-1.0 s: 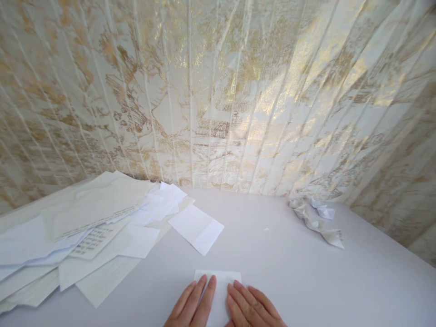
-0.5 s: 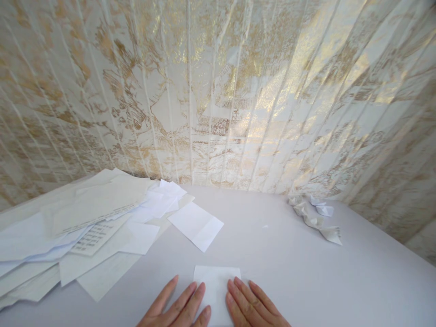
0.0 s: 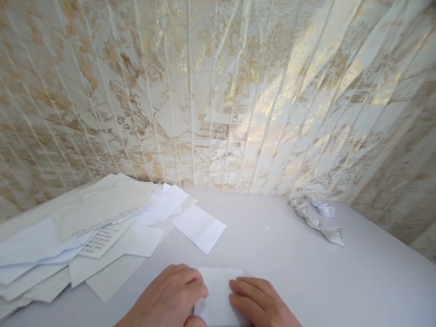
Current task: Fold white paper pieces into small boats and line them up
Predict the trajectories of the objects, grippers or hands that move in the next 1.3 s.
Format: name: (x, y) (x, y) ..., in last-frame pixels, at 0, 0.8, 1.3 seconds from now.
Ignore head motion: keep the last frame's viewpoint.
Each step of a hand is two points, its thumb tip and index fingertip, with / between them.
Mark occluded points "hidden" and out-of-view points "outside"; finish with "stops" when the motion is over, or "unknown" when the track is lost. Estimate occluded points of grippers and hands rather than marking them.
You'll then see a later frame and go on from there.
right hand: outside/(231, 302) (240, 303)/(236, 268) (248, 305)/(236, 268)

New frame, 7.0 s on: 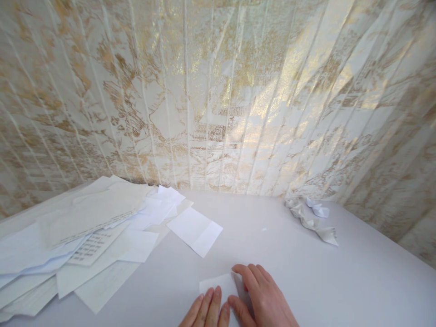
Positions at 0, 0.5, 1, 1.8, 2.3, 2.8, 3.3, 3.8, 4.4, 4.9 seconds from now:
white folded paper: (219, 300) (220, 303) (227, 286) (219, 284) (221, 276) (220, 275) (219, 276) (217, 278) stops
right hand: (240, 296)/(233, 274) (238, 296)/(230, 279) (244, 301)/(243, 315) (232, 312)/(224, 303) (231, 298)/(228, 307) (231, 295)/(233, 303) (230, 293)/(233, 302) (231, 290)/(233, 301) (231, 290)/(233, 300) (239, 289)/(236, 297)

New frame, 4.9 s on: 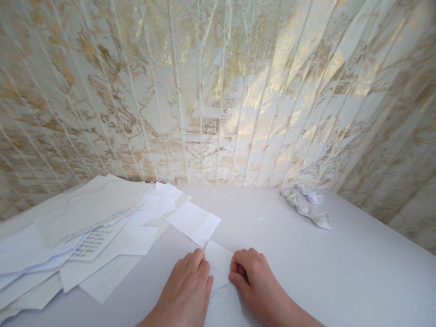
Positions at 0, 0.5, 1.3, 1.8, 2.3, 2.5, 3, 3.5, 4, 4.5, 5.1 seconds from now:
white folded paper: (217, 267) (218, 266) (213, 269) (214, 276) (217, 292) (217, 292) (219, 282) (217, 273) (214, 265) (220, 272) (221, 272)
left hand: (206, 274)/(208, 284) (206, 277)/(213, 283) (194, 298)/(192, 315) (195, 306)/(193, 306) (199, 295)/(205, 301) (201, 308)/(209, 306) outside/(210, 312) unknown
right hand: (237, 273)/(234, 280) (231, 274)/(233, 282) (232, 275)/(232, 279) (247, 283)/(225, 275) (216, 313)/outside outside/(226, 324) (228, 297)/(226, 303) (238, 278)/(227, 269) (229, 289)/(219, 279) (232, 285)/(225, 295) (235, 295)/(228, 300)

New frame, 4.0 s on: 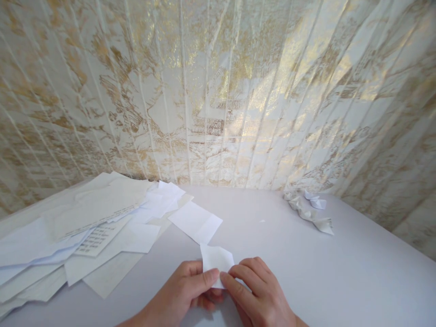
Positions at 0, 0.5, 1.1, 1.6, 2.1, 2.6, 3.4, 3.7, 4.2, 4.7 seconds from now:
white folded paper: (217, 265) (222, 273) (222, 273) (222, 271) (221, 272) (221, 272) (221, 275) (219, 275) (220, 273) (222, 269)
left hand: (224, 273)/(226, 284) (211, 287)/(216, 302) (206, 296)/(211, 300) (214, 285)/(208, 296) (214, 282)/(210, 295) (216, 283)/(210, 295) (205, 287)/(206, 282) (198, 290)/(210, 270) (212, 290)/(218, 279) (221, 260)/(212, 271)
right hand: (231, 289)/(221, 280) (234, 286)/(227, 296) (236, 297)/(229, 301) (235, 288)/(234, 294) (236, 288)/(235, 294) (243, 294)/(231, 286) (243, 294)/(234, 287) (245, 296)/(237, 283) (240, 297)/(227, 250) (236, 261)/(224, 267)

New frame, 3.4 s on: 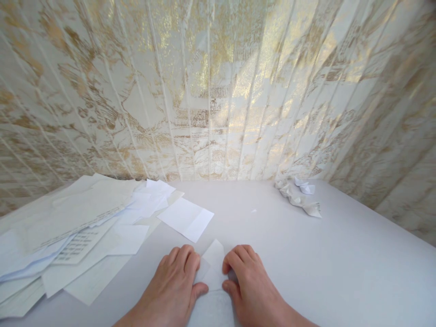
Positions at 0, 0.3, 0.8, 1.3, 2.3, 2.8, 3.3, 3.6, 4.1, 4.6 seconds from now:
white folded paper: (212, 268) (210, 269) (211, 266) (211, 263) (215, 276) (223, 292) (216, 283) (216, 280) (217, 277) (217, 276)
left hand: (197, 282)/(198, 277) (189, 285)/(201, 265) (202, 284)/(209, 272) (210, 255)/(202, 266) (199, 266)/(207, 245) (212, 289)/(220, 288) (205, 292)/(208, 294) (203, 287)/(205, 301) (202, 276)/(199, 290) (199, 273)/(199, 287)
right hand: (234, 284)/(224, 278) (236, 285)/(227, 275) (232, 288)/(217, 243) (225, 254)/(214, 261) (218, 262)/(219, 277) (228, 270)/(213, 261) (227, 297)/(224, 295) (237, 291)/(231, 302) (234, 276)/(233, 287) (235, 277)/(234, 285)

